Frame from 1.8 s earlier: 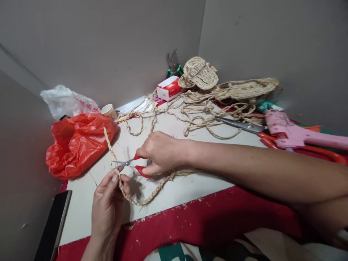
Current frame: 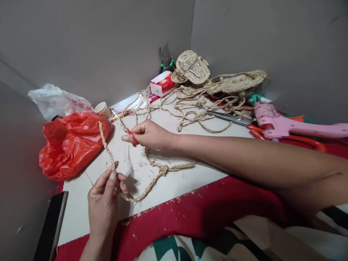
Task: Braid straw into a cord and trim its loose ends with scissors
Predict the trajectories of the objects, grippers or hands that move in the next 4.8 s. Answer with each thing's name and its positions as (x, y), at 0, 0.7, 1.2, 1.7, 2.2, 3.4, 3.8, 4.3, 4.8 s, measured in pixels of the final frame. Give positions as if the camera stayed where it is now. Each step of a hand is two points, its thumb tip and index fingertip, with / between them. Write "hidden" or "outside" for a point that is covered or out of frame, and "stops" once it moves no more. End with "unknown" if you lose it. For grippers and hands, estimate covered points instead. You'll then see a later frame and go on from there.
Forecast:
small red-handled scissors: (127, 130) (131, 116) (141, 90) (138, 99) (134, 107) (124, 143) (125, 141) (127, 135) (124, 142)
braided straw cord: (130, 199) (130, 166) (125, 163) (124, 163) (126, 160) (121, 162) (121, 166) (120, 169) (117, 163)
left hand: (117, 174)/(116, 166) (128, 175)/(130, 170) (119, 176)/(121, 177) (131, 176)/(123, 161) (125, 172)/(125, 162) (123, 167)/(120, 156) (118, 167)/(121, 155) (117, 165)/(123, 159) (118, 167)/(119, 159)
right hand: (120, 143)/(137, 148) (119, 132)/(135, 132) (124, 105)/(139, 111) (124, 114)/(138, 119) (126, 121)/(140, 125) (121, 160)/(124, 161) (125, 156)/(131, 158) (128, 150)/(133, 152) (126, 158)/(137, 159)

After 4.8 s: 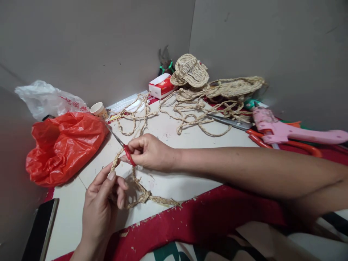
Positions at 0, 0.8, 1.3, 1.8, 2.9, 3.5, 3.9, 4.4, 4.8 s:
small red-handled scissors: (123, 145) (121, 160) (121, 161) (122, 160) (122, 145) (137, 115) (135, 114) (127, 155) (128, 157)
braided straw cord: (115, 168) (110, 186) (111, 189) (113, 188) (114, 176) (126, 167) (124, 164) (111, 180) (113, 179)
left hand: (116, 173)/(117, 164) (110, 171)/(105, 165) (111, 170)/(109, 167) (113, 171)/(110, 166) (117, 170)/(115, 160) (121, 169)/(128, 166) (124, 172)/(128, 168) (109, 170)/(110, 161) (111, 170)/(109, 165)
right hand: (125, 163)/(136, 164) (130, 167)/(136, 157) (130, 169)/(136, 155) (131, 168)/(139, 158) (123, 158)/(140, 160) (123, 130)/(137, 134) (122, 127)/(137, 132) (136, 163)/(146, 157) (138, 164)/(143, 157)

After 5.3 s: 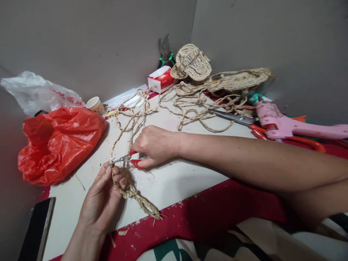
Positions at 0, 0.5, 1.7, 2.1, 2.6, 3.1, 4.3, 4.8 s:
small red-handled scissors: (126, 158) (126, 159) (128, 153) (127, 158) (126, 159) (126, 158) (127, 162) (126, 148)
braided straw cord: (114, 178) (114, 179) (110, 163) (112, 164) (111, 164) (113, 165) (107, 163) (110, 163)
left hand: (113, 170)/(110, 168) (114, 170)/(110, 170) (112, 165)/(111, 160) (113, 168)/(111, 162) (113, 167)/(110, 163) (115, 168)/(112, 163) (109, 165)/(108, 163) (107, 165)/(112, 162)
right hand: (136, 163)/(141, 153) (136, 164)/(142, 155) (137, 158)/(146, 155) (138, 162)/(145, 154) (137, 163)/(145, 158) (137, 163)/(145, 157) (136, 176)/(151, 166) (128, 162)/(146, 154)

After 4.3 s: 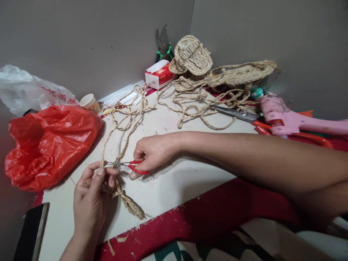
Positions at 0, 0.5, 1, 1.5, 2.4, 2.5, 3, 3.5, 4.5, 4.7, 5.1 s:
small red-handled scissors: (125, 165) (123, 149) (123, 151) (124, 156) (123, 149) (124, 148) (124, 150) (125, 154) (123, 136) (123, 126) (128, 100)
braided straw cord: (103, 165) (106, 166) (102, 164) (107, 163) (101, 163) (102, 162) (100, 163) (107, 164) (117, 165) (125, 161) (125, 150)
left hand: (105, 168)/(104, 166) (103, 168)/(108, 165) (104, 170)/(102, 164) (108, 170)/(105, 164) (105, 167)/(101, 161) (105, 167)/(101, 161) (102, 165)/(105, 159) (107, 167)/(110, 160) (116, 172)/(120, 165) (123, 176)/(125, 167) (126, 174)/(119, 162)
right hand: (135, 180)/(151, 167) (126, 164)/(145, 155) (134, 159)/(146, 155) (135, 162)/(142, 153) (132, 153)/(140, 150) (133, 154)/(141, 149) (133, 155)/(140, 150) (135, 157)/(142, 151) (113, 143)/(124, 157) (115, 136)/(125, 143) (112, 118)/(125, 122)

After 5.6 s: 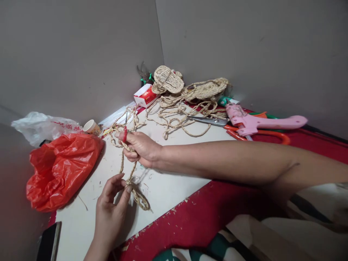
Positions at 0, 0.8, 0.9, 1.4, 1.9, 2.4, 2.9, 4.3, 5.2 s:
small red-handled scissors: (126, 130) (110, 171) (111, 170) (115, 151) (114, 150) (113, 164) (111, 150) (96, 121) hidden
braided straw cord: (122, 167) (124, 190) (124, 191) (122, 177) (120, 175) (124, 181) (119, 175) (96, 165) (139, 107)
left hand: (128, 187)/(123, 178) (119, 191)/(118, 182) (119, 192)/(119, 183) (118, 191)/(119, 183) (117, 189)/(119, 181) (119, 190)/(121, 187) (123, 186)/(116, 182) (105, 170)/(91, 158) (129, 125)/(126, 122)
right hand: (113, 133)/(124, 142) (120, 182)/(116, 174) (121, 182)/(116, 173) (119, 170)/(118, 159) (119, 166)/(117, 156) (125, 174)/(118, 166) (115, 166)/(112, 155) (104, 138)/(105, 117) unknown

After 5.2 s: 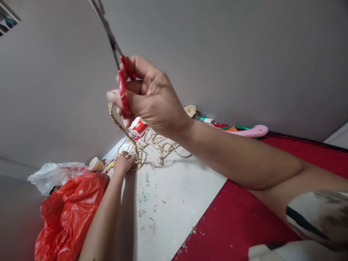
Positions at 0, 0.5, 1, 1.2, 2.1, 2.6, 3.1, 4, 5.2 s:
small red-handled scissors: (117, 57) (105, 101) (114, 149) (107, 157) (117, 172) (115, 168) (136, 193) (139, 194) (142, 200)
braided straw cord: (132, 145) (79, 160) (86, 196) (66, 200) (127, 196) (122, 195) (120, 196) (124, 197) (126, 198)
left hand: (131, 156)/(127, 154) (53, 168)/(48, 171) unknown
right hand: (106, 93)/(125, 83) (105, 124)/(114, 115) (122, 160)/(118, 153) (117, 169)/(113, 161) (127, 175)/(121, 172) (121, 171)/(118, 165) (142, 203)/(149, 193) (147, 198)/(154, 191) (149, 202)/(155, 193)

